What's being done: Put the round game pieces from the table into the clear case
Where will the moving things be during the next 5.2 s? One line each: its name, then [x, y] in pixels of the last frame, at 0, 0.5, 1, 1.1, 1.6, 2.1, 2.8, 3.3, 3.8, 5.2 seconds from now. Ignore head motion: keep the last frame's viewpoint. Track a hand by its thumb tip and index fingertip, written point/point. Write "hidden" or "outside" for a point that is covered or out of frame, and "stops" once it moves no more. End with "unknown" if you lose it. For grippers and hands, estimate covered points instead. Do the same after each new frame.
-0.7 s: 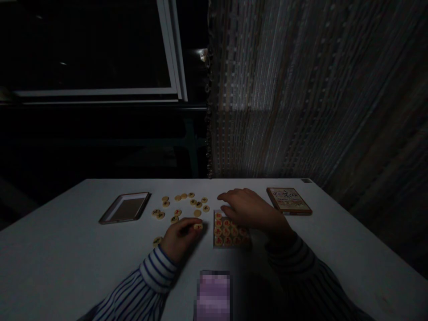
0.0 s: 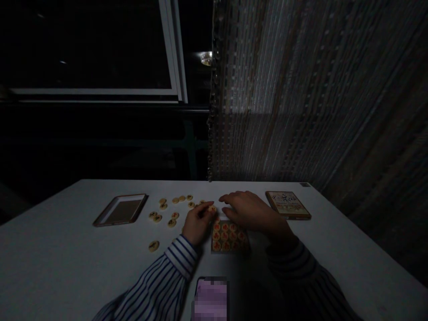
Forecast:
round wooden piece with red character: [212, 209] [212, 212] [211, 212] [212, 212] [214, 213] [213, 212] [217, 211] [225, 214] [225, 217] [225, 219]
left hand: [215, 210]/[214, 203] [214, 213]/[213, 210] [212, 212]/[212, 210] [212, 212]/[212, 210] [212, 213]/[214, 209] [211, 212]/[212, 209] [209, 212]/[210, 209] [210, 217]/[214, 212] [210, 221]/[217, 215] [211, 222]/[218, 216]
right hand: [226, 209]/[219, 200] [225, 210]/[220, 204] [224, 211]/[219, 206] [224, 212]/[220, 206] [223, 211]/[217, 207] [215, 215]/[214, 210] [219, 214]/[221, 211] [227, 217]/[229, 215] stops

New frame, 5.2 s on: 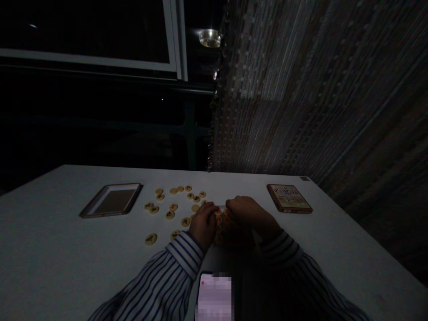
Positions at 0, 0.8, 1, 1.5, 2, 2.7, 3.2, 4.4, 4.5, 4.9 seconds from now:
left hand: [212, 214]/[219, 209] [212, 214]/[219, 210] [212, 214]/[219, 209] [212, 215]/[219, 210] [212, 215]/[219, 210] [212, 215]/[219, 210] [214, 214]/[219, 209] [169, 197]/[167, 192] [171, 203]/[168, 196] [177, 211]/[176, 199]
right hand: [231, 210]/[231, 210] [231, 211]/[231, 211] [230, 211]/[231, 212] [230, 211]/[231, 211] [230, 211]/[231, 212] [232, 208]/[231, 208] [231, 197]/[232, 198] [230, 189]/[229, 191] [228, 192]/[223, 182] [209, 195]/[208, 191]

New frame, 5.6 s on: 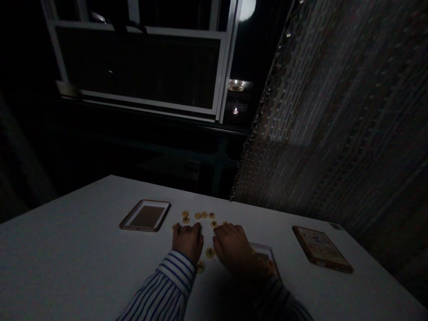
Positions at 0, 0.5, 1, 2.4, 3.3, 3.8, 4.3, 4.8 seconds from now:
round wooden piece with red character: hidden [201, 227] [201, 226] [241, 238] [248, 248] stops
left hand: [201, 234]/[201, 226] [202, 229]/[200, 221] [205, 227]/[203, 221] [245, 243]/[240, 233] [244, 250]/[242, 245] [244, 250]/[242, 247] [245, 252]/[239, 246] [244, 250]/[238, 244]
right hand: [217, 237]/[215, 235] [218, 238]/[215, 234] [220, 234]/[217, 232] [260, 230]/[253, 224] [254, 248]/[249, 248] [251, 249]/[244, 247] stops

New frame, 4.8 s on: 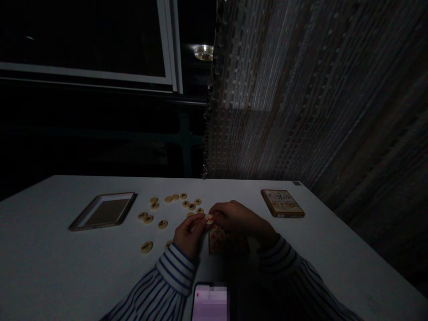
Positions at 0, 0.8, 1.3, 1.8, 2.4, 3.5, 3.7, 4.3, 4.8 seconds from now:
round wooden piece with red character: [209, 219] [209, 221] [208, 219] [208, 218] [222, 208] [230, 217] stops
right hand: [215, 218]/[210, 216] [215, 219]/[208, 216] [212, 222]/[208, 218] [211, 222]/[208, 217] [224, 212]/[222, 206] [232, 217]/[234, 215] stops

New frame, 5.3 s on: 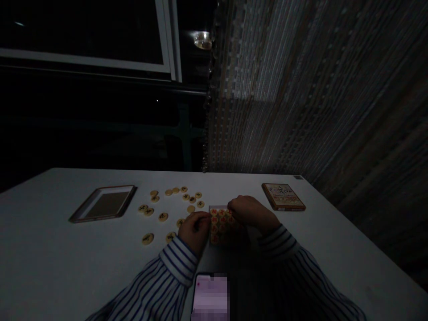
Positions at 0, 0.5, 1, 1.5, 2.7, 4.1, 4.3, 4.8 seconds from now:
round wooden piece with dark character: [169, 192] [169, 192] [169, 192] [169, 192] [165, 191] [156, 184] [157, 184] [158, 193]
left hand: [208, 219]/[210, 217] [208, 219]/[210, 217] [209, 219]/[210, 217] [198, 206]/[196, 201] [150, 189]/[154, 184] [159, 186]/[163, 183] [160, 185]/[163, 183] [159, 196]/[163, 194]
right hand: [234, 209]/[234, 211] [233, 210]/[232, 210] [234, 199]/[236, 200] [234, 195]/[235, 198] [170, 193]/[169, 191] [158, 182]/[159, 184] [159, 181]/[160, 183] [174, 175]/[173, 176]

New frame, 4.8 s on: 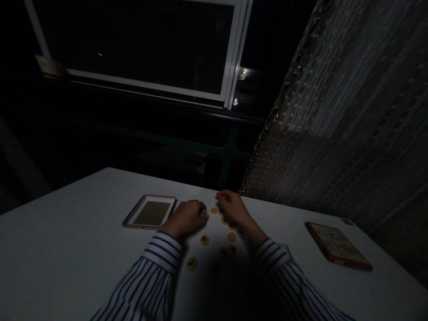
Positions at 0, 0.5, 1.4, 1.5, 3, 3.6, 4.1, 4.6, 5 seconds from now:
round wooden piece with dark character: [204, 213] hidden hidden hidden [203, 224] stops
round wooden piece with dark character: [214, 210] [213, 211] [210, 205] [210, 204] [211, 214] [212, 217] stops
left hand: [206, 216]/[207, 215] [206, 221]/[203, 222] [205, 212]/[207, 202] [207, 210]/[208, 200] [196, 205]/[196, 199] [190, 206]/[191, 204] [191, 214]/[198, 213] [189, 217]/[200, 213] [190, 212]/[191, 218]
right hand: [219, 196]/[216, 196] [217, 209]/[213, 206] [211, 205]/[209, 204] [211, 203]/[208, 203] [215, 211]/[211, 209] [214, 216]/[209, 214] [213, 216]/[210, 213] [213, 214]/[209, 210] [213, 214]/[209, 210]

